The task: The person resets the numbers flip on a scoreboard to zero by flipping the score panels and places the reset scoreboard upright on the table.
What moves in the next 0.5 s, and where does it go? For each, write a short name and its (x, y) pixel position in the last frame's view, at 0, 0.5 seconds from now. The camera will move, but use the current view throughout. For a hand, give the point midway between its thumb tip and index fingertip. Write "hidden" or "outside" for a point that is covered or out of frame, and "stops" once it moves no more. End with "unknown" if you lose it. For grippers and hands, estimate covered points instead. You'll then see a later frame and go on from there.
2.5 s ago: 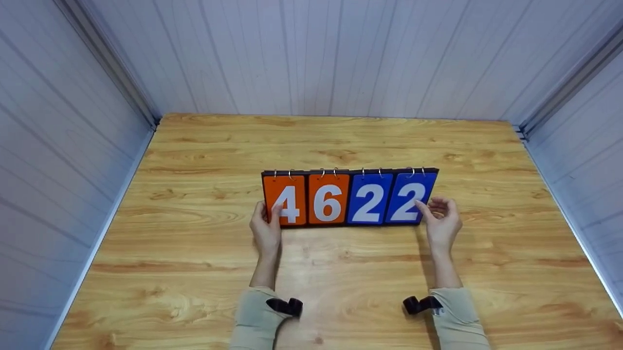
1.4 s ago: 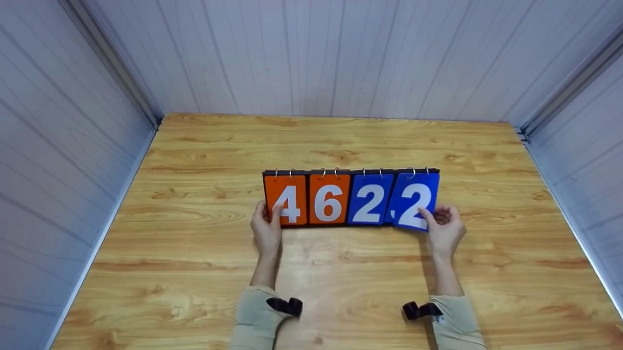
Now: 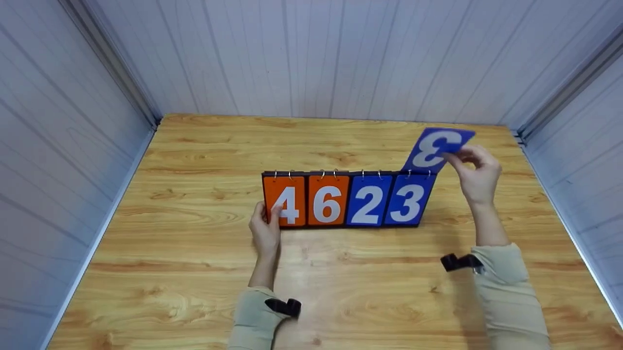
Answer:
right hand: (446, 151) (429, 137)

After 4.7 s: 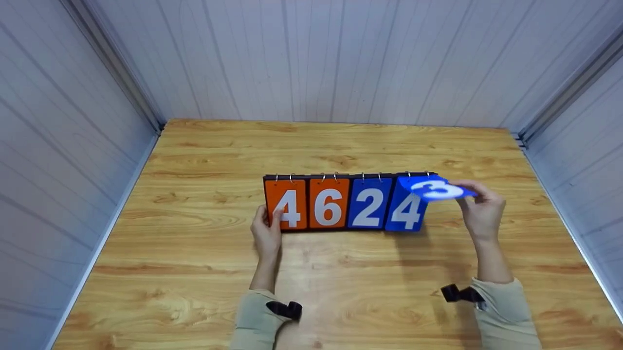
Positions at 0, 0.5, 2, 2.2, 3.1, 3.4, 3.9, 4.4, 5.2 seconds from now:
right hand: (449, 184) (442, 146) (427, 200) (418, 204) (417, 214) (420, 213) (436, 214) (445, 203) (437, 137)

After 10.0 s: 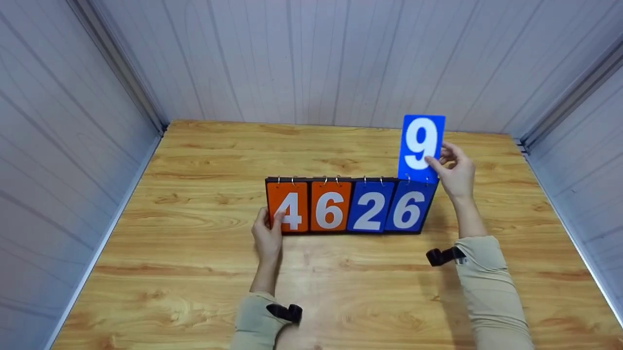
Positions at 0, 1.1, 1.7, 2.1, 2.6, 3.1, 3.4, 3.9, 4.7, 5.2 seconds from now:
right hand: (431, 148) (428, 199) (413, 210) (421, 213) (432, 215) (445, 204) (448, 178) (441, 150) (436, 168) (431, 199)

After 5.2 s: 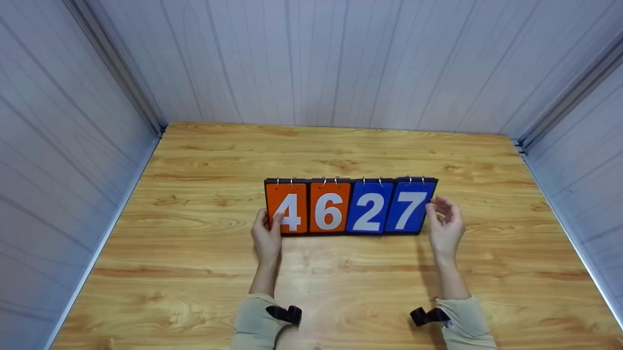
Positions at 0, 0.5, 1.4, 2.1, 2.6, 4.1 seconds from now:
right hand: (430, 200) (414, 209) (428, 211) (452, 198) (445, 159) (439, 181)

